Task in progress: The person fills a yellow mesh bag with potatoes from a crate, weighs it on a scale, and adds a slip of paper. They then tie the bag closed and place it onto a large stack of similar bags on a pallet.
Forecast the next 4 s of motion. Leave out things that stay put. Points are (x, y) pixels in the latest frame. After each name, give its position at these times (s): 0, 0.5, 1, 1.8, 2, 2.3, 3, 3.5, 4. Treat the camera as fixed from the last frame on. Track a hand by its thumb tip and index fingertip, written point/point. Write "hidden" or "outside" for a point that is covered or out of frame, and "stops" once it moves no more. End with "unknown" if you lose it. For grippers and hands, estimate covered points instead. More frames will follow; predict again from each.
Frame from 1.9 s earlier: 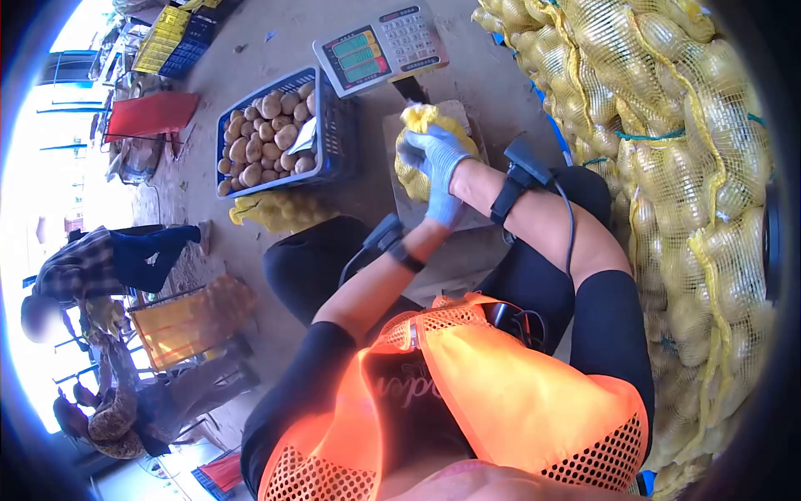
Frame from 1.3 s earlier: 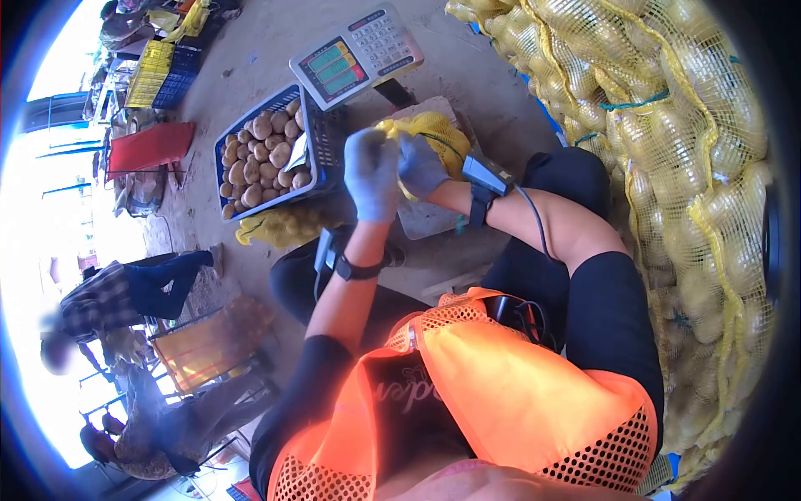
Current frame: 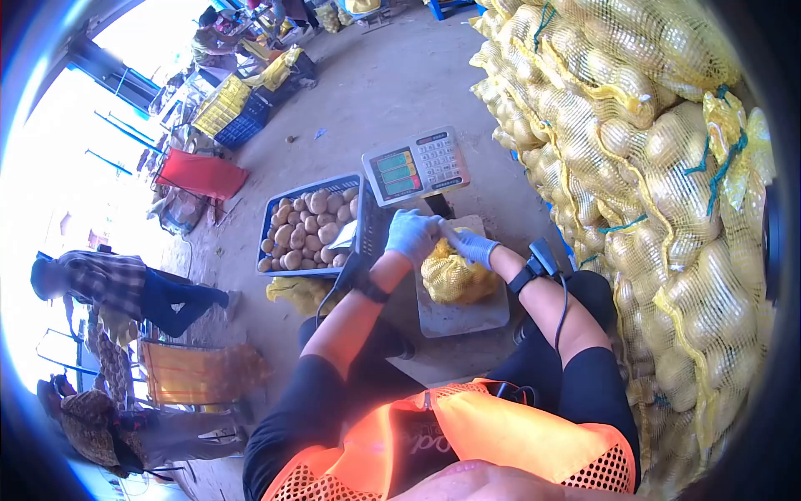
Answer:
yellow mesh bag of potatoes: (457, 272) (456, 266) (464, 276) (459, 273) (459, 270) (459, 271) (454, 270) (438, 301) hidden
left hand: (441, 232)/(438, 232) (421, 250)/(418, 250) (456, 260)/(457, 257) (441, 248)/(437, 249) (454, 259)/(454, 260) (451, 253)/(453, 250) (436, 262)/(433, 253) (396, 311)/(413, 307) unknown
right hand: (437, 229)/(442, 247) (452, 244)/(452, 236) (442, 229)/(436, 246) (448, 252)/(447, 240) (450, 237)/(454, 235) (451, 233)/(453, 233) (434, 239)/(440, 234) (393, 296)/(397, 282) unknown

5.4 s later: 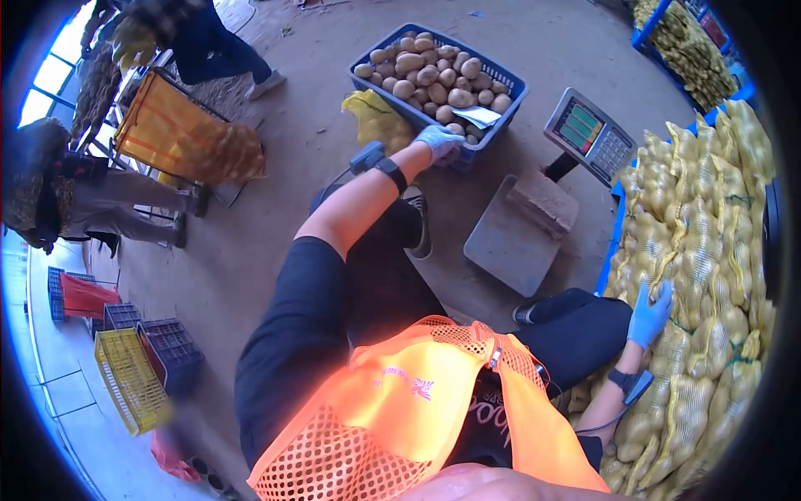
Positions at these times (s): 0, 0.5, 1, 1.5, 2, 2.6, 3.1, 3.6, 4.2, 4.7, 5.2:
yellow mesh bag of potatoes: (379, 123) (381, 148) (401, 146) (516, 187) (539, 228) (544, 225) (552, 225) (568, 233) (569, 224) stops
left hand: (465, 139)/(460, 143) (361, 100)/(345, 102) (406, 104)/(402, 104) (545, 130)/(545, 128) (568, 242)/(566, 229) (524, 215)/(517, 164) (567, 186)/(566, 159) (574, 251)/(595, 231) (567, 207)/(572, 199) (571, 216)/(578, 205) (474, 104)/(457, 79)
right hand: (647, 286)/(666, 280) (636, 307)/(651, 307) (633, 295)/(650, 293) (533, 224)/(512, 231) (584, 238)/(554, 232) (545, 240)/(582, 239) (599, 223)/(593, 215) (601, 221)/(589, 218) (619, 217)/(616, 216) (621, 220)/(617, 222) (623, 224)/(620, 225)

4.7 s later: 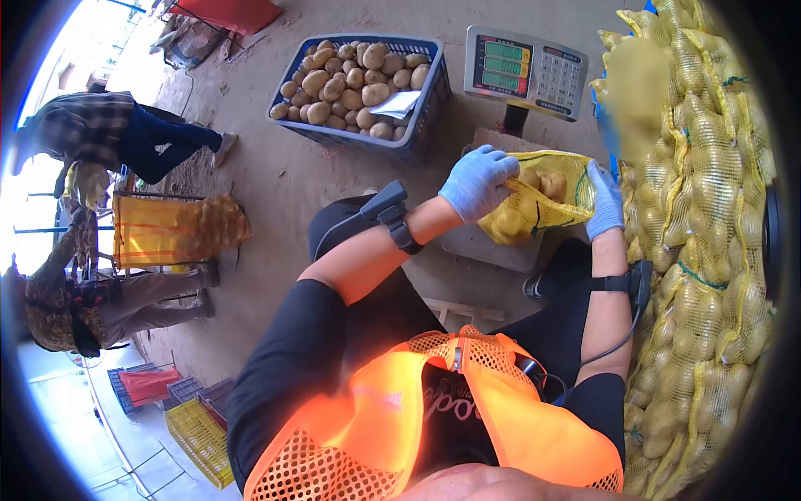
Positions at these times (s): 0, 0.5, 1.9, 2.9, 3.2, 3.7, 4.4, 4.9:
yellow mesh bag of potatoes: (532, 197) (531, 188) (541, 200) (516, 188) (516, 188) (527, 197) (533, 204) (535, 204)
potato: hidden (353, 95) (554, 175) (522, 189) (522, 189) hidden hidden hidden
left hand: (510, 191)/(513, 176) (379, 98)/(353, 81) (570, 169)/(563, 166) (428, 92)/(422, 87) (482, 144)/(465, 136) (500, 147)/(502, 157) (400, 112)/(398, 109) (406, 116)/(394, 96)
right hand: (593, 163)/(589, 166) (598, 167)/(594, 170) (595, 170)/(588, 174) (641, 162)/(632, 167) (567, 171)/(616, 157) (589, 178)/(581, 176) (596, 170)/(584, 170) (598, 172)/(587, 170)

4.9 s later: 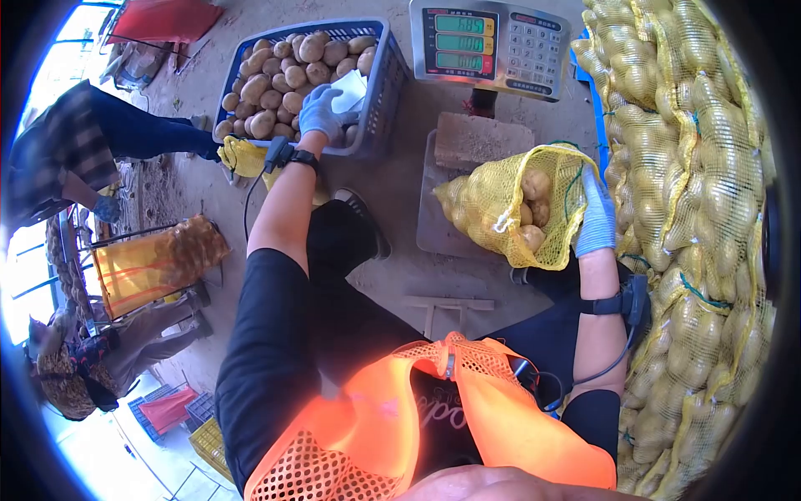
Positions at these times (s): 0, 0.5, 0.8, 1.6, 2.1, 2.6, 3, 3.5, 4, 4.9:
yellow mesh bag of potatoes: (513, 204) (515, 205) (513, 206) (522, 204) (540, 203) (527, 199) (562, 270) (533, 250) (507, 194) (509, 188)
white paper slip: (349, 90) (345, 93) (345, 93) (505, 89) (576, 273) hidden hidden hidden hidden hidden
left hand: (354, 115)/(338, 94) (340, 111)/(337, 101) (337, 108)/(336, 100) (494, 137)/(502, 133) (579, 271)/(590, 268) (567, 261)/(565, 252) (720, 213)/(705, 209) (689, 103)/(687, 99) (579, 250)/(573, 225) (550, 238)/(553, 228)
right hand: (588, 169)/(574, 163) (582, 164)/(568, 161) (581, 164)/(567, 163) (580, 172)/(567, 170) (592, 187)/(582, 191) (586, 186)/(580, 186) (603, 208)/(593, 205) (528, 215)/(517, 204) (516, 190)/(508, 182) (468, 235)/(475, 208)

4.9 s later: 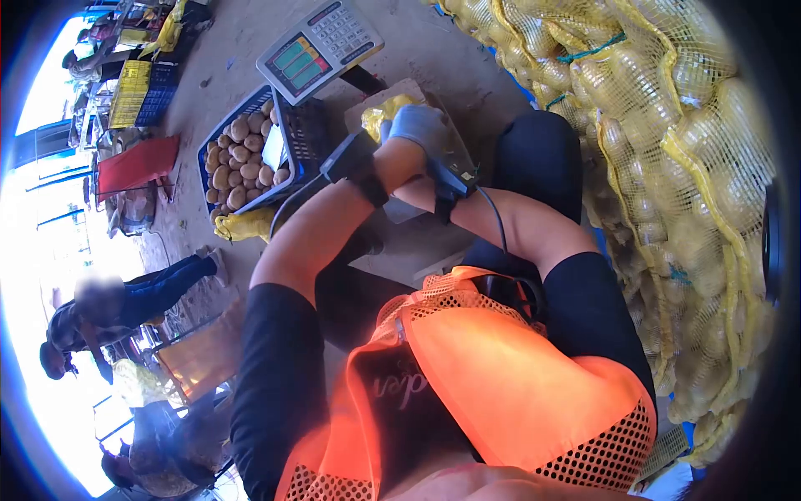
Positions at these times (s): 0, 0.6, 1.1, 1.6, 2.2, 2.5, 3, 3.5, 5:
yellow mesh bag of potatoes: (398, 128) (402, 145) (405, 145) (405, 142) (409, 146) (410, 147) (402, 141) (403, 136) (392, 149)
left hand: (436, 136)/(436, 128) (390, 137)/(389, 140) (382, 93)/(388, 96) (337, 126)/(345, 130) (405, 97)/(405, 87) (398, 123)/(394, 115) (429, 134)/(428, 132) (422, 110)/(430, 111) (346, 172)/(353, 183)
right hand: (378, 179)/(378, 158) (401, 90)/(388, 104) (399, 133)/(408, 115) (410, 91)/(422, 92) (415, 108)/(409, 100) (422, 124)/(412, 102) (409, 112)/(415, 103) (409, 103)/(413, 100) (363, 147)/(371, 145)

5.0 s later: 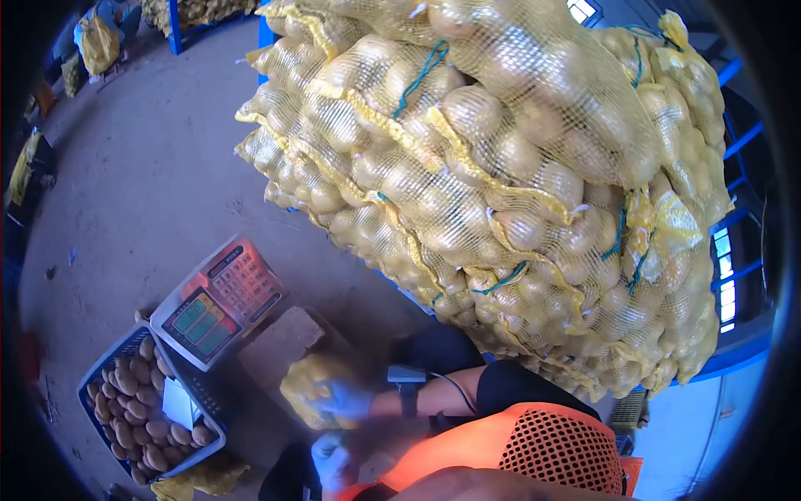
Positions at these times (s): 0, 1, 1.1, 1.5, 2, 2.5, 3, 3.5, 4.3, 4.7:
yellow mesh bag of potatoes: (319, 388) outside outside outside hidden (741, 116) (689, 92) stops
right hand: (312, 405)/(309, 397) outside unknown

